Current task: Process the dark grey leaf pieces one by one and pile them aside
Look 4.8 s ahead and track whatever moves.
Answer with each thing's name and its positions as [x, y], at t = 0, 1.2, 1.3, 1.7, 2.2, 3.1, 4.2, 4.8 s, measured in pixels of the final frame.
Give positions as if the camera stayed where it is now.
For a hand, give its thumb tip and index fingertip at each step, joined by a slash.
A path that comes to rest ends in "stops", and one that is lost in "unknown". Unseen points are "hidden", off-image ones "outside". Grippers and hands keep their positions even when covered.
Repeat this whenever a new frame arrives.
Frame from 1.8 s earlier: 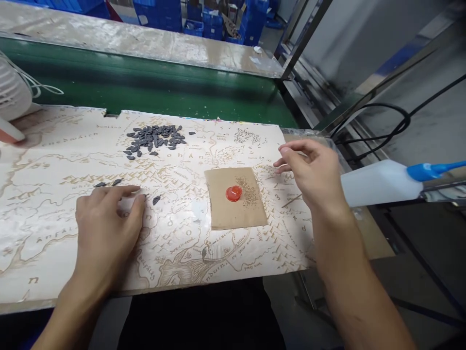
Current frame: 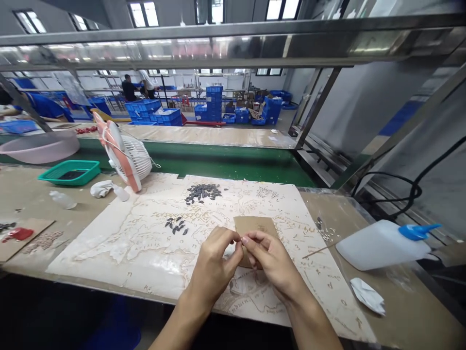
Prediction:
dark grey leaf piece: hidden [228, 221] [235, 226] [255, 237] [259, 235] [258, 237] [192, 221] [192, 221]
tiny metal pin: [241, 239] [256, 232] [261, 232] [271, 240] [264, 246] [261, 246] hidden hidden
left hand: [240, 241]/[242, 247] [229, 225]/[226, 225] [236, 231]/[234, 232] [258, 243]/[258, 248] [263, 240]/[263, 247] [262, 244]/[262, 249] [195, 228]/[192, 220] [239, 229]/[242, 223]
right hand: [239, 233]/[241, 241] [264, 229]/[260, 237] [267, 230]/[263, 236] [275, 239]/[272, 244] [267, 242]/[265, 248] [263, 243]/[261, 248] [282, 208]/[278, 210] [271, 206]/[276, 204]

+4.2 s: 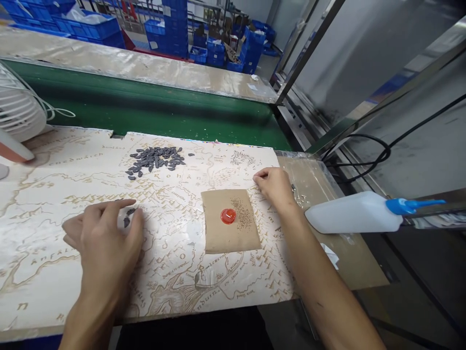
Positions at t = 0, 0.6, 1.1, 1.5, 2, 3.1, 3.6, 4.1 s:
dark grey leaf piece: hidden hidden hidden hidden hidden hidden [191, 186] [221, 225]
tiny metal pin: hidden [250, 177] [229, 214] [225, 220] [222, 220] [235, 214] [234, 216] [250, 227]
left hand: [144, 216]/[139, 204] [206, 215]/[210, 206] [228, 219]/[234, 216] [226, 214]/[223, 222] [226, 222]/[224, 224] [170, 170]/[173, 173] [193, 185]/[190, 184] [224, 224]/[222, 224]
right hand: [257, 177]/[253, 180] [247, 177]/[253, 175] [228, 212]/[244, 205] [222, 223]/[243, 211] [225, 222]/[236, 221] [238, 214]/[241, 216] [241, 218]/[240, 220] [248, 223]/[256, 220]

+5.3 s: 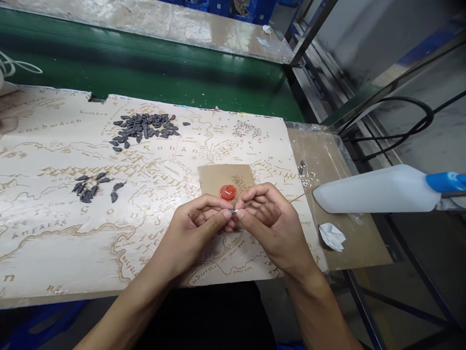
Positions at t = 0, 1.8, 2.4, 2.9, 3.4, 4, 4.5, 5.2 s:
dark grey leaf piece: [234, 212] hidden hidden [124, 177] stops
dark grey leaf piece: hidden hidden hidden [203, 172] [208, 188] [235, 203] [242, 206] [241, 205]
tiny metal pin: hidden hidden [248, 159] [234, 189] [238, 193] [252, 201] [246, 205] [242, 204]
left hand: [238, 211]/[236, 210] [130, 167]/[126, 168] [162, 136]/[165, 136] [205, 174]/[201, 176] [211, 189]/[208, 191] [241, 205]/[237, 205] [252, 207]/[246, 210] [245, 207]/[242, 208]
right hand: [235, 208]/[247, 202] [242, 148]/[236, 149] [246, 161]/[248, 160] [232, 191]/[235, 195] [239, 193]/[239, 197] [252, 196]/[253, 205] [245, 201]/[246, 208] [240, 200]/[240, 208]

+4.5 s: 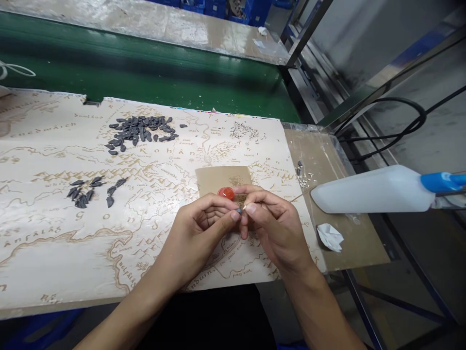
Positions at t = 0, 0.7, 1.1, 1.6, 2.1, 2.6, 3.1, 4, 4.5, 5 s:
dark grey leaf piece: [239, 210] [238, 209] [220, 205] [118, 183] [115, 184] stops
dark grey leaf piece: hidden hidden hidden hidden hidden hidden hidden [187, 161] [235, 209] [236, 214]
tiny metal pin: [243, 208] [240, 207] [223, 203] hidden hidden hidden hidden hidden hidden hidden
tiny metal pin: hidden hidden hidden hidden [252, 163] [229, 178] [234, 193] [239, 204] [248, 209] [244, 214]
left hand: [249, 211]/[243, 214] [243, 210]/[240, 211] [221, 206]/[218, 207] [117, 185]/[118, 188] [165, 174]/[160, 168] [230, 179]/[230, 186] [166, 146]/[168, 138] [189, 159]/[183, 164] [239, 207]/[239, 209] [239, 212]/[241, 214]
right hand: [243, 204]/[243, 211] [237, 203]/[238, 211] [242, 198]/[237, 199] [261, 161]/[255, 161] [253, 165]/[253, 167] [227, 171]/[229, 181] [235, 190]/[235, 195] [242, 203]/[241, 209] [250, 204]/[247, 213] [246, 209]/[242, 217]

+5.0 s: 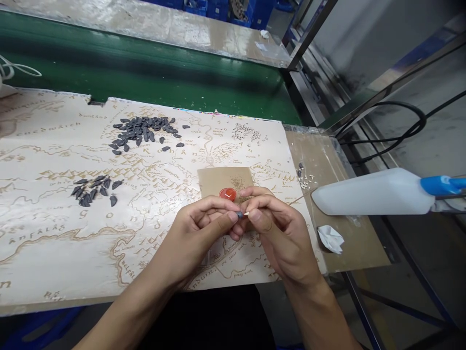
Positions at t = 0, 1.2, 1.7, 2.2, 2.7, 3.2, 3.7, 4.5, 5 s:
dark grey leaf piece: [240, 214] [236, 215] [235, 212] [146, 185] [120, 183] stops
dark grey leaf piece: [166, 148] [166, 148] [166, 148] [166, 148] [166, 148] [166, 148] [166, 148] [166, 147] [185, 174]
tiny metal pin: hidden hidden hidden hidden [262, 166] [240, 176] [235, 189] [231, 195] [241, 210]
left hand: [241, 212]/[243, 214] [241, 215]/[240, 214] [239, 212]/[239, 214] [140, 186]/[143, 189] [141, 180]/[140, 174] [236, 184]/[241, 186] [234, 191]/[238, 196] [170, 149]/[176, 150] [186, 173]/[183, 173]
right hand: [248, 210]/[244, 217] [240, 212]/[238, 218] [238, 212]/[235, 217] [276, 161]/[269, 159] [265, 167]/[267, 168] [235, 172]/[242, 180] [228, 193]/[236, 187] [236, 196]/[233, 202] [246, 210]/[243, 216]

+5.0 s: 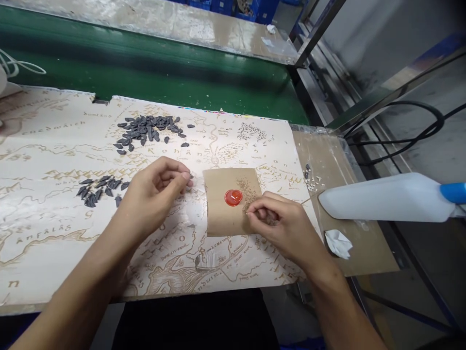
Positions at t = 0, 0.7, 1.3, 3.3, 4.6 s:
dark grey leaf piece: [191, 176] [240, 213] [241, 213] [132, 189] [132, 189]
tiny metal pin: hidden hidden hidden [269, 167] [244, 209]
left hand: [192, 175]/[189, 175] [239, 209]/[241, 211] [242, 208]/[242, 214] [155, 187]/[152, 178] [254, 211]/[245, 213]
right hand: [253, 213]/[249, 219] [249, 211]/[252, 212] [243, 211]/[245, 212] [276, 168]/[274, 170] [243, 209]/[244, 210]

